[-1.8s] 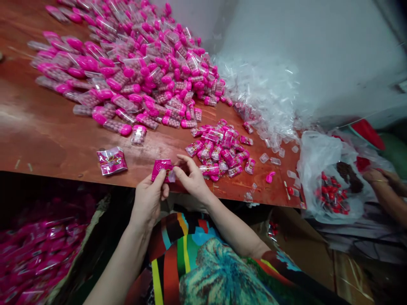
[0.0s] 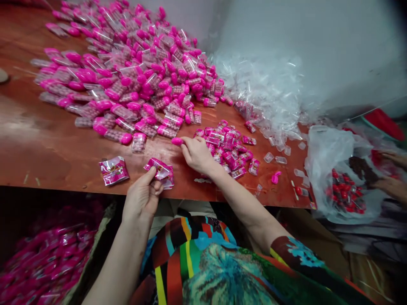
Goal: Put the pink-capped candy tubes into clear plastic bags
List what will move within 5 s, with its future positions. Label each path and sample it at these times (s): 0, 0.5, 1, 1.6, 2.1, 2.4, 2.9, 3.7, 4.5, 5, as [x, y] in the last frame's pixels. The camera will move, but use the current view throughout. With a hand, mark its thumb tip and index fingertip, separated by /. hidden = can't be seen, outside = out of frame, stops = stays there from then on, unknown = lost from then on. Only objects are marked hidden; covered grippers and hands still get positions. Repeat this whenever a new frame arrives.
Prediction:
pink printed plastic sleeve: [158, 167] [160, 170] [159, 173] [159, 172] [160, 173] [161, 173] [166, 172] [170, 173] hidden hidden
pink-capped candy tube: [182, 142] [178, 181] [180, 180] [177, 184] [177, 183] [178, 183] [178, 183] [175, 180] hidden hidden
left hand: [161, 167]/[154, 174] [160, 169]/[157, 177] [159, 169]/[155, 179] [157, 169]/[156, 180] [158, 170]/[159, 179] [161, 171]/[161, 183] [178, 176]/[178, 186] [181, 180]/[180, 195] [172, 182]/[177, 188] [164, 180]/[164, 189]
right hand: [182, 147]/[178, 144] [181, 177]/[175, 176] [183, 178]/[179, 172] [180, 182]/[177, 175] [180, 182]/[178, 175] [182, 180]/[181, 174] [180, 185]/[181, 171] [179, 186]/[178, 171] [210, 162]/[189, 162] [169, 180]/[166, 172]

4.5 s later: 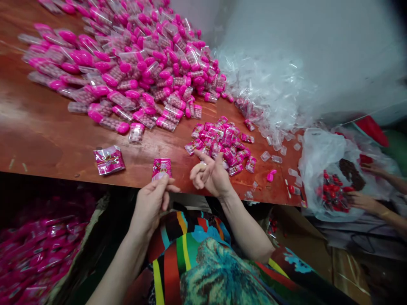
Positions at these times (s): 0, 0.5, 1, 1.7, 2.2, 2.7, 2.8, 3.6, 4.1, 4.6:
pink printed plastic sleeve: [162, 167] [161, 166] [164, 163] [149, 159] [145, 163] [152, 161] [154, 160] [160, 166] [162, 166] [160, 169]
pink-capped candy tube: [166, 124] [166, 124] [166, 124] [164, 122] [171, 139] [171, 171] [172, 171] [176, 176] [179, 175] [183, 178]
left hand: [170, 174]/[174, 181] [161, 172]/[161, 181] [169, 169]/[167, 178] [153, 161]/[150, 174] [149, 163]/[145, 172] [156, 164]/[157, 176] [159, 165]/[159, 176] [175, 173]/[171, 183] [170, 170]/[174, 176] [167, 168]/[164, 175]
right hand: [209, 155]/[188, 155] [166, 172]/[163, 165] [169, 168]/[169, 158] [167, 126]/[164, 123] [170, 145]/[170, 138] [169, 173]/[172, 165] [170, 173]/[175, 166] [171, 182]/[170, 166] [174, 182]/[173, 166] [179, 184]/[178, 165]

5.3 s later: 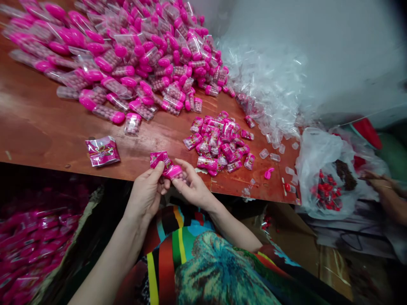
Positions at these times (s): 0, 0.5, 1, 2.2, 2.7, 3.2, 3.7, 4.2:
pink printed plastic sleeve: [160, 160] [161, 161] [164, 163] [165, 164] [170, 166] [166, 163] [170, 167] hidden
pink-capped candy tube: [177, 174] [178, 176] [194, 169] [185, 177] [185, 180] [179, 175] [175, 173] hidden
left hand: [169, 162]/[170, 173] [175, 167]/[173, 177] [172, 165]/[174, 173] [171, 165]/[167, 175] [187, 173]/[180, 184] [181, 169]/[175, 185] [176, 169]/[174, 192] [165, 166]/[170, 171]
right hand: [173, 182]/[172, 162] [171, 186]/[174, 167] [186, 173]/[191, 161] [185, 179]/[184, 166] [178, 183]/[179, 171] [182, 179]/[175, 166] [181, 177]/[173, 162] [215, 151]/[189, 150]

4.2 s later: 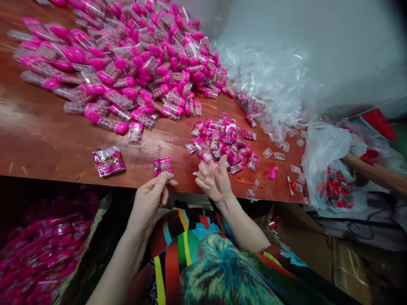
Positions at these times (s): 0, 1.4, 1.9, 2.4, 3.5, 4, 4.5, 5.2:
pink printed plastic sleeve: [163, 166] [171, 147] [157, 141] [160, 132] [152, 147] [154, 157] [163, 163] [165, 161]
pink-capped candy tube: [196, 108] [196, 108] [196, 108] [196, 108] [198, 103] [173, 163] [177, 170] [180, 172]
left hand: [167, 174]/[173, 177] [167, 170]/[152, 163] [164, 148]/[160, 163] [173, 135]/[165, 146] [155, 142]/[148, 150] [156, 155]/[157, 160] [173, 164]/[176, 174] [169, 164]/[172, 175]
right hand: [216, 156]/[191, 155] [176, 154]/[174, 141] [165, 144]/[162, 151] [164, 138]/[168, 142] [196, 108]/[192, 99] [174, 165]/[174, 155] [176, 174]/[175, 159] [182, 173]/[180, 160]

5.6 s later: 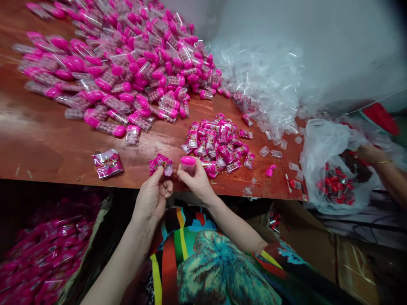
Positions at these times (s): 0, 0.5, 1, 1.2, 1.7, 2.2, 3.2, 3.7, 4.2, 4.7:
pink printed plastic sleeve: [163, 164] [168, 165] [170, 168] [170, 170] [166, 170] [164, 169] [169, 168] [192, 157] hidden hidden
pink-capped candy tube: [188, 165] [188, 166] [188, 166] [188, 169] [192, 168] [180, 179] [175, 172] [195, 158] hidden hidden
left hand: [167, 165]/[172, 171] [173, 167]/[174, 176] [174, 169]/[174, 174] [172, 170]/[168, 178] [166, 167]/[162, 178] [166, 166]/[167, 177] [181, 172]/[179, 189] [177, 171]/[179, 175] [158, 172]/[159, 175] [165, 168]/[161, 171]
right hand: [177, 171]/[184, 164] [177, 172]/[182, 162] [180, 171]/[182, 161] [180, 173]/[182, 165] [192, 166]/[192, 165] [181, 182]/[182, 175] [180, 177]/[179, 167] [206, 161]/[197, 157] [162, 168]/[159, 161] [165, 163]/[163, 156]

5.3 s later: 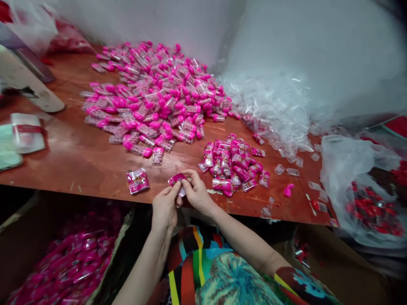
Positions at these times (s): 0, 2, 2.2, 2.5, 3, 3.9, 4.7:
pink printed plastic sleeve: [177, 179] [180, 179] [176, 179] [179, 180] [179, 180] [181, 183] [184, 186]
pink-capped candy tube: [157, 156] [189, 190] [187, 191] stops
left hand: [183, 181]/[180, 194] [187, 185]/[187, 191] [184, 185]/[184, 193] [188, 185]/[188, 196] stops
right hand: [181, 180]/[178, 174] [187, 193]/[187, 178] [190, 196]/[187, 182] [189, 197]/[188, 182] [192, 195]/[188, 181] [188, 200]/[186, 183] [187, 208]/[187, 185]

